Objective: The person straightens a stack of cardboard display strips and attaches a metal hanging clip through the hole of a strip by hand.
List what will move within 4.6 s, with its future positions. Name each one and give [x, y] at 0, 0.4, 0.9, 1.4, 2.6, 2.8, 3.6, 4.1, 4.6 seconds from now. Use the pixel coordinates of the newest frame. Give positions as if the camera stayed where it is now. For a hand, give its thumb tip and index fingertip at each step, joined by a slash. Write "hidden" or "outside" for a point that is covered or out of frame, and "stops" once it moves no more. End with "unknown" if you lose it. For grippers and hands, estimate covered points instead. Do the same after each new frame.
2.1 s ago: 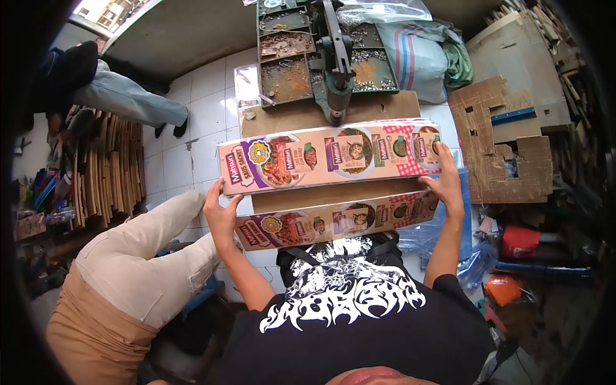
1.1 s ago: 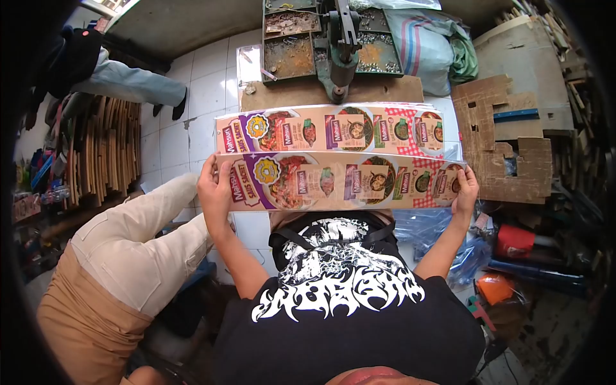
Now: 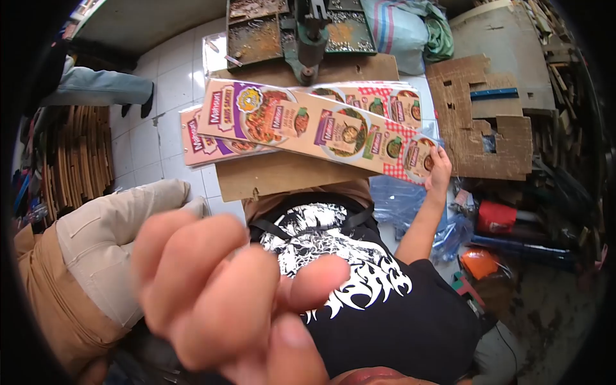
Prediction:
left hand: [313, 258]/[315, 324] [345, 281]/[360, 336] [278, 103]/[269, 95] [256, 102]/[250, 94] [254, 100]/[249, 99] stops
right hand: [433, 147]/[430, 143] [433, 146]/[430, 143] [432, 146]/[430, 141] [405, 83]/[407, 78] [333, 30]/[339, 30] [329, 41]/[331, 41] [314, 69]/[318, 67] [335, 82]/[333, 73] [317, 86]/[310, 70]

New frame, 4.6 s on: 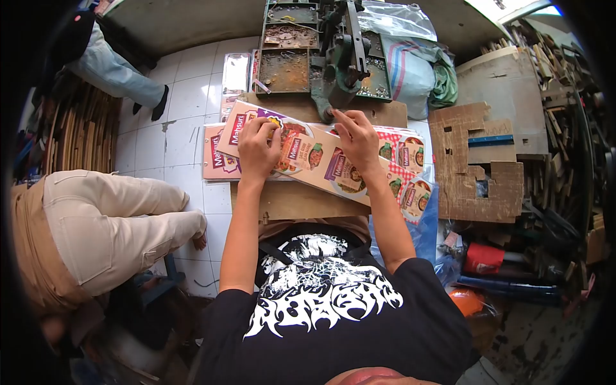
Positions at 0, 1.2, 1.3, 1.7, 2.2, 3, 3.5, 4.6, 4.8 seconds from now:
printed cardboard display strip: [330, 163] [332, 163] [335, 162] [335, 162] [339, 190] [331, 204] [359, 189] [354, 169] [354, 170]
left hand: [278, 131]/[275, 128] [262, 133]/[266, 123] [255, 130]/[255, 114] [235, 123]/[228, 107] [174, 172]/[199, 118] [282, 173]/[284, 151] [313, 141]/[316, 135] [305, 128]/[304, 126] [306, 129]/[305, 127]
right hand: [339, 127]/[336, 112] [428, 184]/[442, 184] [432, 194]/[437, 196] [438, 203]/[433, 204] [490, 237]/[487, 215] [416, 232]/[418, 211] [378, 201]/[384, 175] [376, 182]/[381, 160] [376, 182]/[381, 160]

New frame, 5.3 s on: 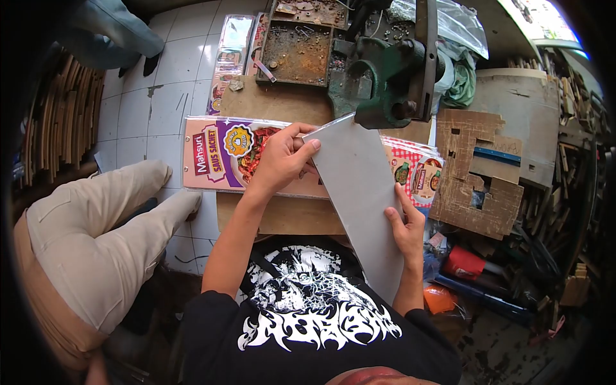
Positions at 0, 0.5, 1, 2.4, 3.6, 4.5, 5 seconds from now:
printed cardboard display strip: [367, 199] [367, 200] [370, 211] [369, 218] stops

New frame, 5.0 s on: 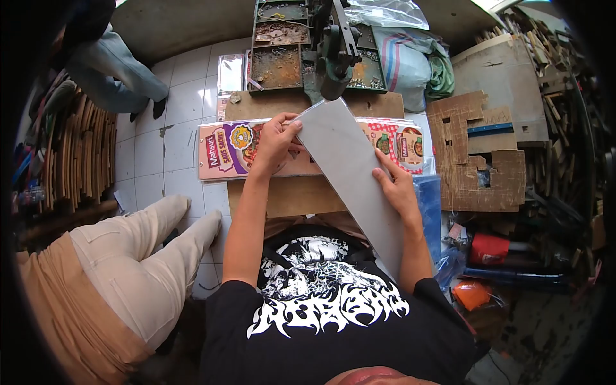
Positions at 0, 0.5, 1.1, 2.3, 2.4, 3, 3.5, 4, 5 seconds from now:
printed cardboard display strip: [357, 179] [356, 177] [353, 187] [351, 181] [351, 182] [350, 182] [350, 181] [354, 179] [368, 169]
left hand: [300, 121]/[301, 117] [301, 121]/[302, 118] [298, 132]/[299, 129] [298, 132]/[297, 129] [298, 132]/[297, 130] [295, 142]/[295, 136] [296, 145]/[296, 139] [296, 142]/[297, 137] [314, 115]/[312, 107]
right hand: [376, 170]/[378, 152] [376, 170]/[379, 150] [376, 170]/[377, 160] [353, 78]/[354, 79] [355, 75]/[356, 75] [339, 91]/[336, 89] [327, 108]/[324, 100] [377, 170]/[373, 155] [387, 163]/[390, 145]

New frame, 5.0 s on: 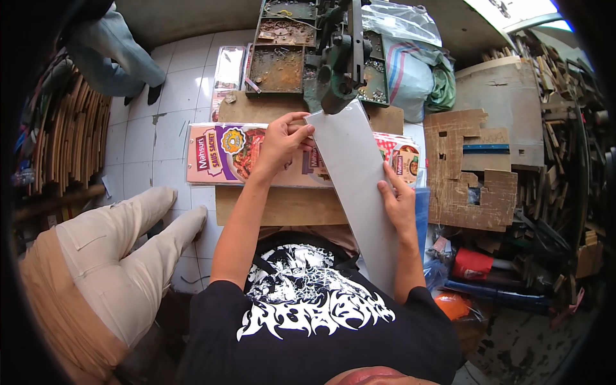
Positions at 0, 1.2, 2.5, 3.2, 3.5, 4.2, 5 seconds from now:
printed cardboard display strip: [361, 188] [361, 190] [362, 190] [366, 198] [407, 223] [409, 219] [362, 201]
right hand: [381, 182]/[387, 164] [382, 182]/[386, 163] [382, 183]/[387, 165] [389, 194]/[392, 178] [408, 226]/[379, 237] [404, 237]/[379, 260] [406, 204]/[407, 203]

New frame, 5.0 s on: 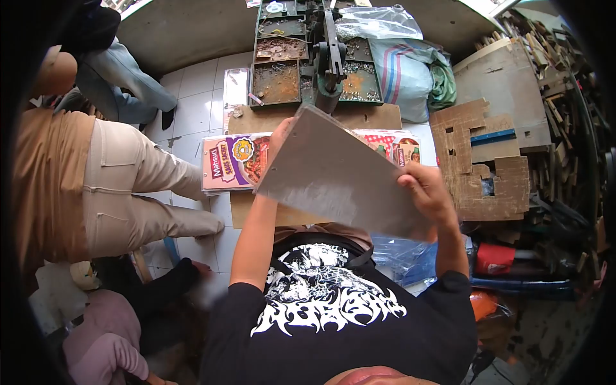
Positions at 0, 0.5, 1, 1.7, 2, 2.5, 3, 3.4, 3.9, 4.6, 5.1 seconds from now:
printed cardboard display strip: [356, 183] [333, 179] [329, 157] [329, 157] [324, 157] [327, 157] [332, 165] hidden hidden hidden hidden
stack of printed cardboard strips: [252, 161] [252, 161] [252, 161] [252, 161] [325, 159] [328, 158] [334, 155] [328, 158] [327, 165] [346, 163] [344, 162]
left hand: [300, 128]/[301, 118] [208, 186]/[231, 157] [232, 175]/[216, 169] [231, 142]/[195, 152] [244, 143]/[216, 151] [239, 139]/[227, 150] [229, 153]/[213, 139] [220, 166]/[201, 151] [206, 158]/[208, 147] [209, 152]/[214, 149] [209, 151]/[215, 150]
right hand: [397, 180]/[399, 181] [334, 199]/[328, 187] [309, 192]/[305, 184] [419, 148]/[429, 149] [421, 142]/[420, 145] [428, 137]/[418, 144] [465, 163]/[450, 153] [459, 170]/[444, 161] [453, 168]/[442, 157] [464, 166]/[450, 155] [439, 167]/[436, 155]

